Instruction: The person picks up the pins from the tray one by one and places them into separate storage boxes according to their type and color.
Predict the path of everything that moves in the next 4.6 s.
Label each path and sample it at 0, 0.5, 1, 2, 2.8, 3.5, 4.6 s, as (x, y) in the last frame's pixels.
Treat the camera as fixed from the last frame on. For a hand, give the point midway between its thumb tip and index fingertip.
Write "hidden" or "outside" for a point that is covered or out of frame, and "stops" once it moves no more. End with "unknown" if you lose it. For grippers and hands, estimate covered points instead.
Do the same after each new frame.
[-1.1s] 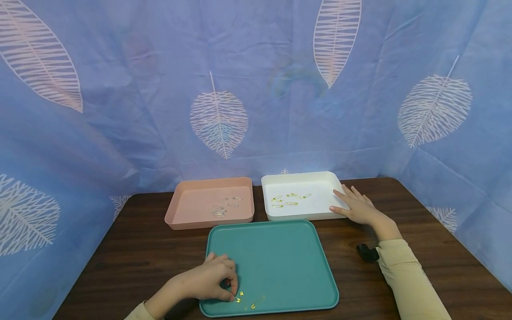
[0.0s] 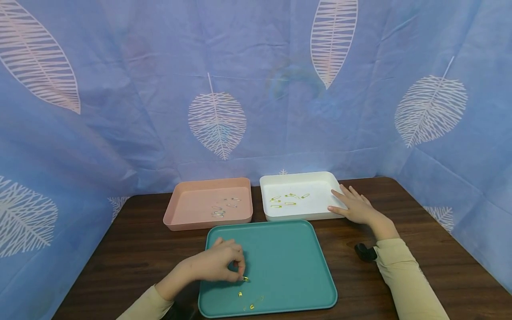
gold safety pin: (244, 279) (254, 257) (263, 236) (278, 201) (283, 188) (283, 186) (277, 196)
left hand: (245, 280) (256, 259) (267, 237) (282, 202) (287, 189) (288, 184) (285, 189)

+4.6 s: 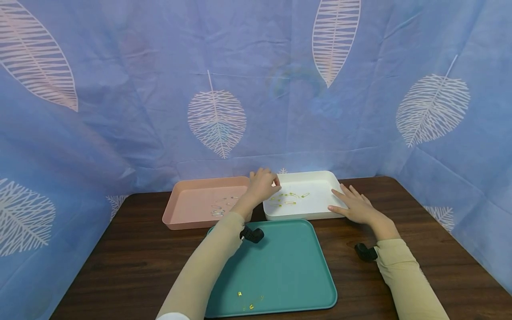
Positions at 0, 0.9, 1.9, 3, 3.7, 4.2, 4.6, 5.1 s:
gold safety pin: (242, 300) (242, 300) (242, 300) (242, 300) (245, 301) (246, 290) (252, 275) (264, 255)
left hand: (286, 188) (269, 204) (257, 250) (244, 296) (245, 301) (244, 290) (252, 275) (265, 256)

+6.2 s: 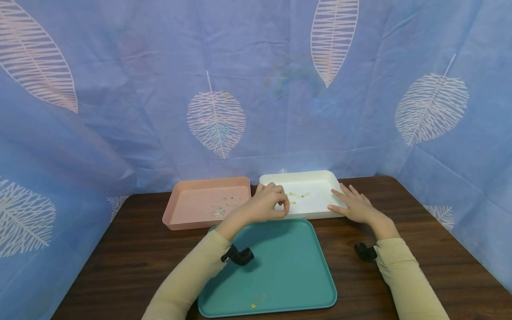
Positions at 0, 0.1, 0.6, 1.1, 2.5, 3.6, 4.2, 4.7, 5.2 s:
gold safety pin: (290, 213) (292, 210) (299, 199) (303, 195) hidden (290, 201) stops
left hand: (293, 212) (294, 209) (303, 199) (307, 194) (305, 196) (283, 225) (275, 253) (269, 288) (267, 301)

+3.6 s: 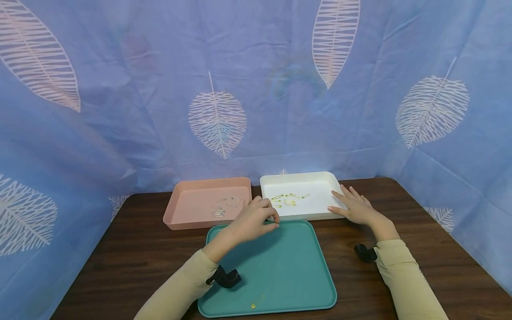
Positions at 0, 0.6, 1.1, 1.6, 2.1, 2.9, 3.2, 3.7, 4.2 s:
gold safety pin: (258, 302) (258, 302) (258, 302) (258, 302) (261, 296) (268, 263) (273, 251) (279, 233) (286, 216)
left hand: (284, 226) (275, 253) (269, 288) (267, 301) (263, 294) (271, 262) (276, 249) (282, 230) (288, 213)

